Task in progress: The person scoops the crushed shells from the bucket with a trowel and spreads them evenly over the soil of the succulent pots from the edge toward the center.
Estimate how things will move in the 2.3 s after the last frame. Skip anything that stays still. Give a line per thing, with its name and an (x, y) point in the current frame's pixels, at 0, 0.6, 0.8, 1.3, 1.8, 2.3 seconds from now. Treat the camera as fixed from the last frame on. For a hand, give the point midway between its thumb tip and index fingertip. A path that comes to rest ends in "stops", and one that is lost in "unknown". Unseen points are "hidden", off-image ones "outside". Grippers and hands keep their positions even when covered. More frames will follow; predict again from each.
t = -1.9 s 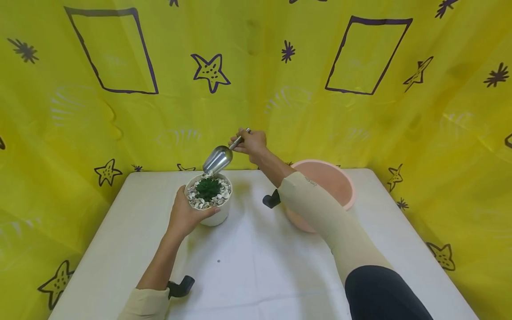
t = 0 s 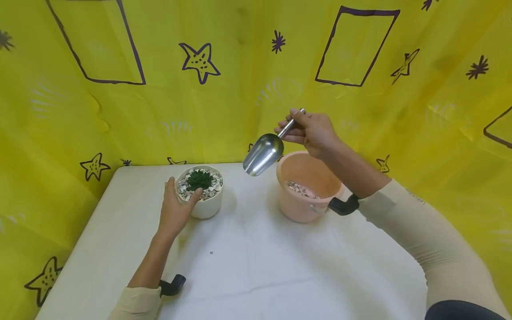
metal scoop trowel: (269, 148) (308, 149) (311, 157) (310, 176) (306, 187) (303, 191)
left hand: (188, 184) (181, 184) (181, 186) (178, 192) (175, 197) (173, 199)
right hand: (292, 115) (334, 122) (336, 130) (328, 150) (314, 165) (306, 169)

